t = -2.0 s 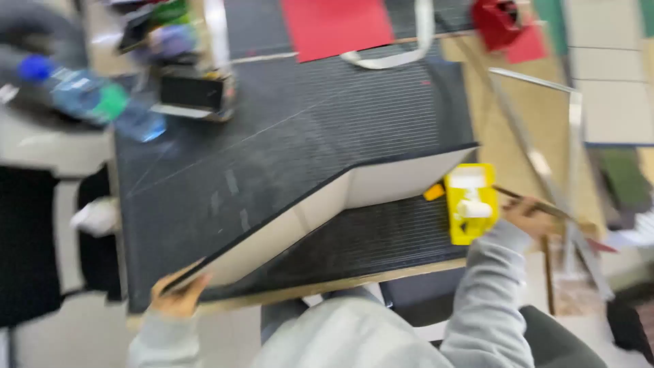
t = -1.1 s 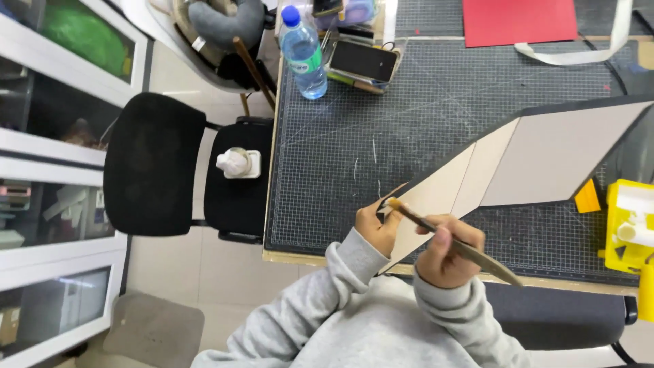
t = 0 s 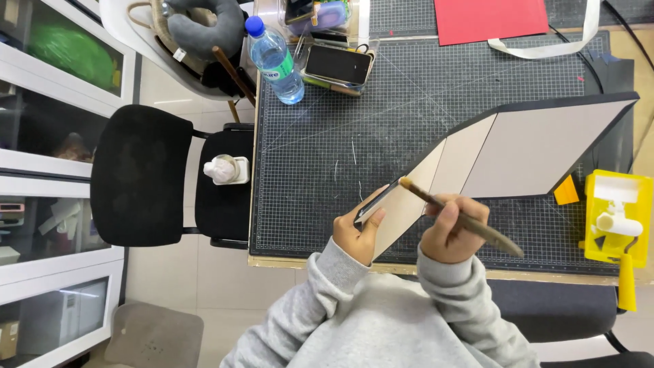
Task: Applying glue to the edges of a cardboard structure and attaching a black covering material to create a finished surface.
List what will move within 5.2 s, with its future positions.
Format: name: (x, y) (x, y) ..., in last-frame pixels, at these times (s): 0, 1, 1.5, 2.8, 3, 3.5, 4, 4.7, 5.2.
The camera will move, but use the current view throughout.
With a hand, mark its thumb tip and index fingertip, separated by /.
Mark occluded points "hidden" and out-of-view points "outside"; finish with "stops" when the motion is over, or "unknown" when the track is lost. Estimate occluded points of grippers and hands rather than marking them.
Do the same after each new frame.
folding cardboard cover with black edges: (462, 162) (463, 161) (461, 163) (457, 168) (460, 169) (461, 169) (462, 169) (459, 167) (457, 177)
wooden glue brush: (460, 217) (438, 234) (426, 255) (465, 208) (448, 224) (437, 228) (441, 231) (407, 257) (479, 220)
left hand: (382, 207)/(385, 188) (382, 212)/(381, 217) (384, 210)/(386, 193) (375, 215)/(378, 196) (374, 216)/(378, 196) (374, 214)/(375, 196) (373, 214)/(375, 198) (375, 209)/(374, 205) (356, 219)/(359, 204)
right hand: (453, 201)/(439, 209) (433, 228)/(424, 226) (419, 232)/(412, 238) (465, 196)/(446, 205) (441, 209)/(428, 220) (431, 217)/(419, 224) (435, 221)/(423, 225) (395, 245)/(388, 254) (481, 218)/(463, 218)

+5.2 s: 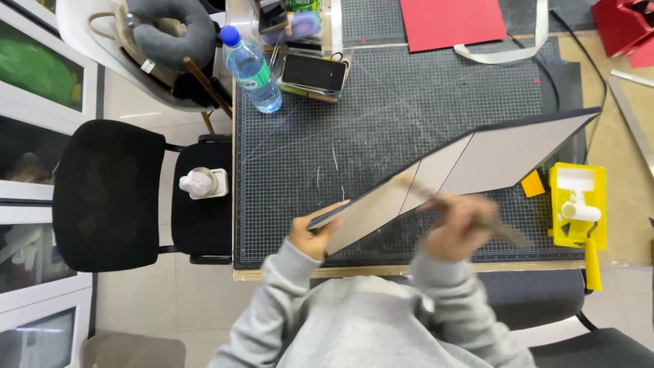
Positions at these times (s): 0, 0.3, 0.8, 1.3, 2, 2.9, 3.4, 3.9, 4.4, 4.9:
folding cardboard cover with black edges: (437, 172) (422, 201) (428, 185) (425, 187) (428, 187) (427, 187) (425, 188) (422, 184) (433, 181) (439, 182)
wooden glue brush: (462, 211) (458, 161) (441, 246) (424, 218) (399, 222) (391, 233) (401, 226) (608, 245) (592, 201) (517, 210)
left hand: (343, 219)/(346, 204) (313, 232)/(326, 215) (329, 212)/(340, 195) (332, 210)/(340, 195) (331, 208)/(344, 173) (333, 206)/(337, 177) (332, 210)/(337, 181) (338, 200)/(353, 182) (376, 193)/(382, 173) (386, 187)/(386, 168)
right hand: (463, 209)/(447, 209) (447, 156)/(447, 154) (429, 234)/(421, 231) (422, 209)/(415, 207) (396, 219)/(389, 220) (387, 225)/(379, 224) (394, 218)/(388, 222) (616, 241)/(602, 242) (595, 196)/(584, 202) (512, 197)/(510, 199)

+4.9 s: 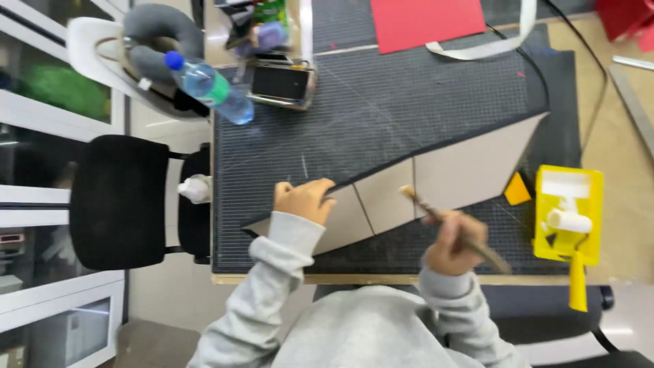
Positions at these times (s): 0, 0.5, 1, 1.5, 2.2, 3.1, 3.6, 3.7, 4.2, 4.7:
wooden glue brush: (456, 230) (406, 211) (371, 233) (391, 222) (387, 222) (387, 218) (441, 193) (410, 203) (432, 196) (399, 216)
right hand: (450, 216)/(450, 218) (405, 199)/(401, 201) (363, 221)/(360, 227) (386, 209)/(379, 214) (381, 211)/(374, 219) (381, 207)/(374, 214) (442, 185)/(427, 188) (403, 193)/(397, 197) (431, 186)/(422, 186) (392, 204)/(386, 207)

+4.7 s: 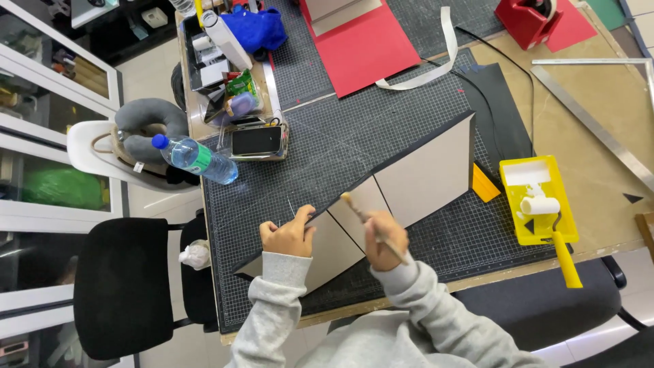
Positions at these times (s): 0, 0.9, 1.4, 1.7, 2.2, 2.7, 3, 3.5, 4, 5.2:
folding cardboard cover with black edges: (362, 213) (356, 213) (350, 211) (347, 214) (348, 211) (323, 221) (323, 227) (324, 220) (336, 222) (335, 228)
wooden glue brush: (375, 228) (315, 262) (328, 250) (342, 240) (341, 238) (545, 229) (551, 188) (468, 194) (385, 210) hidden
left hand: (311, 232)/(313, 212) (296, 228)/(295, 206) (296, 232)/(292, 205) (295, 234)/(291, 201) (296, 234)/(289, 194) (257, 234)/(275, 214) (303, 220)/(301, 207) (317, 204)/(313, 193) (326, 202)/(324, 191) (321, 209)/(320, 189)
right hand: (366, 218)/(363, 223) (303, 255)/(303, 256) (322, 242)/(318, 248) (340, 234)/(336, 235) (333, 230)/(328, 235) (552, 220)/(546, 220) (550, 184)/(553, 195) (471, 186)/(458, 193) (378, 201)/(373, 201) unknown

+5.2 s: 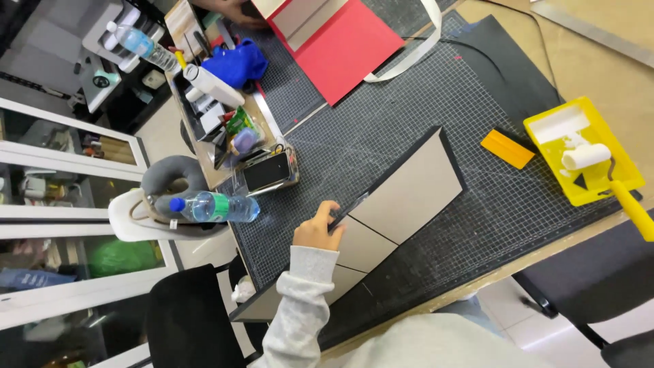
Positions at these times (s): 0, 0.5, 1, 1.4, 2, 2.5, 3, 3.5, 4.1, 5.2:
folding cardboard cover with black edges: (363, 245) (363, 243) (365, 242) (372, 241) (361, 240) (360, 247) (361, 248) (364, 247) (357, 252) (354, 256)
wooden glue brush: hidden hidden hidden (610, 130) (564, 174) (458, 197) (402, 244) (403, 242) (410, 236) (479, 209)
left hand: (344, 229)/(337, 210) (341, 227)/(333, 209) (341, 226)/(331, 209) (357, 224)/(349, 212) (366, 217)/(355, 207) (375, 220)/(365, 209) (365, 226)/(359, 203) (363, 228)/(351, 201) (335, 246)/(326, 218) (359, 239)/(349, 222)

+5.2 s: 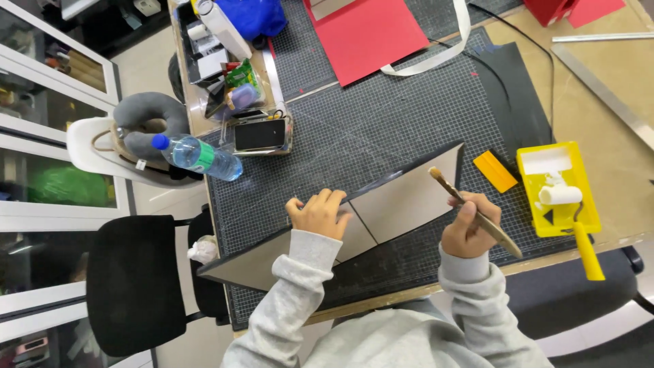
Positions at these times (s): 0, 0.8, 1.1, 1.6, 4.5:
folding cardboard cover with black edges: (340, 232) (342, 223) (343, 226) (344, 230) (356, 234)
wooden glue brush: (475, 212) (470, 197) (463, 204) (496, 209) (515, 170)
left hand: (349, 217)/(345, 198) (383, 201)/(382, 187) (385, 201)/(383, 188) (393, 198)/(388, 183) (284, 300)/(291, 280)
right hand: (472, 199)/(463, 196) (459, 182)/(459, 185) (453, 188)/(449, 197) (491, 196)/(480, 190) (524, 162)/(505, 166)

